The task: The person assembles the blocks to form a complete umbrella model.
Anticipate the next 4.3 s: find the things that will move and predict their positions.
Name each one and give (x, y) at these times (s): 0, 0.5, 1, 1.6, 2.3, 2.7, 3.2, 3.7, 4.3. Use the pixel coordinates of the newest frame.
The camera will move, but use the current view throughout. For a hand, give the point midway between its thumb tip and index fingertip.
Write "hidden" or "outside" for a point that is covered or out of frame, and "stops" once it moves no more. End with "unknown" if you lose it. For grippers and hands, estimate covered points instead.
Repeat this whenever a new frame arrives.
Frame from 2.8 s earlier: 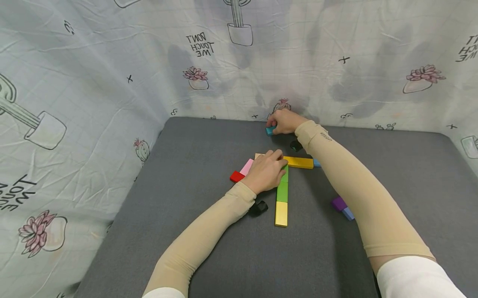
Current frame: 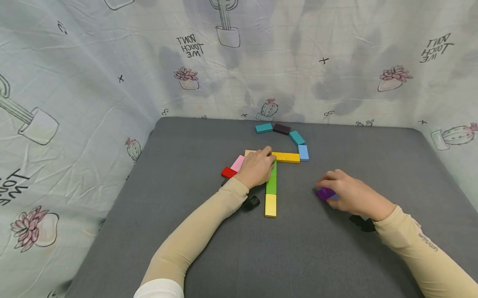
purple block: (326, 193) (324, 191) (300, 152) (253, 129) (242, 132) (243, 134) stops
right hand: (323, 197) (319, 194) (295, 156) (247, 132) (239, 135) (241, 135) (243, 135) stops

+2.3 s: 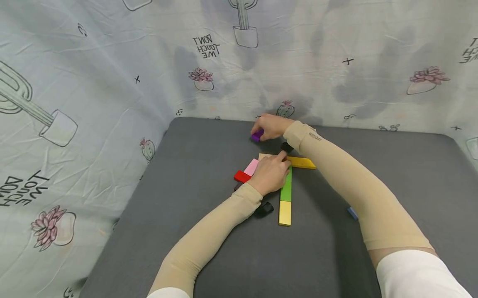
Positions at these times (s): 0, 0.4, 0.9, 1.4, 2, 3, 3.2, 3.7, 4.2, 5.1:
right hand: (253, 137) (255, 138) (258, 137) (259, 137) (261, 136) (263, 134) (276, 137) (291, 165) (284, 169) (283, 166)

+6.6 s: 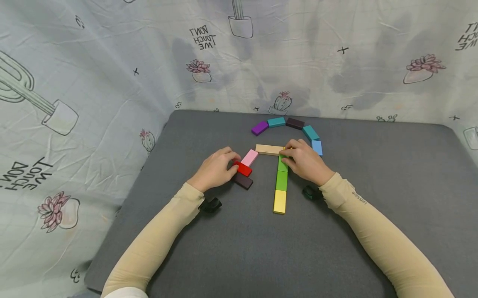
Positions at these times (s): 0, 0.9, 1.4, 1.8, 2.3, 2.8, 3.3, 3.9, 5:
pink block: (249, 157) (247, 154) (248, 140) (252, 139) (253, 138) (253, 137) (254, 137) (252, 143) (252, 142)
left hand: (237, 164) (244, 154) (245, 143) (248, 141) (249, 140) (250, 140) (250, 139) (257, 129) (256, 130)

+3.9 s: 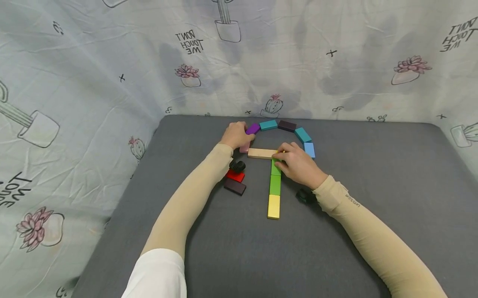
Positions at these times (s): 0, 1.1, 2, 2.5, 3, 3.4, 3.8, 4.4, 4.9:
left hand: (249, 133) (248, 133) (246, 131) (247, 131) (251, 129) (243, 130) (236, 144) (229, 170) (233, 187)

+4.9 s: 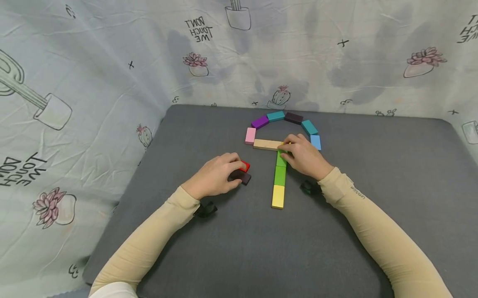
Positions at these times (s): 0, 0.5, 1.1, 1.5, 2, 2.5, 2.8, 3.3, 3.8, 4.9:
dark brown block: (242, 177) (243, 178) (244, 178) (245, 183) (250, 193) (256, 209) (262, 216) (266, 217) stops
left hand: (239, 177) (242, 181) (243, 180) (244, 185) (248, 196) (256, 212) (261, 218) stops

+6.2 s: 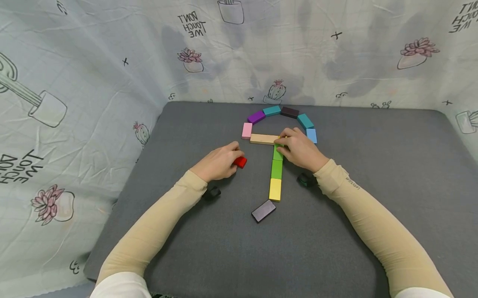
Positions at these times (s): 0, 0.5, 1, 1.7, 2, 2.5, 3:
red block: (240, 161) (240, 163) (244, 181) (244, 212) (244, 213) (244, 214) (245, 218)
left hand: (237, 161) (237, 163) (240, 182) (239, 212) (239, 213) (238, 214) (240, 219)

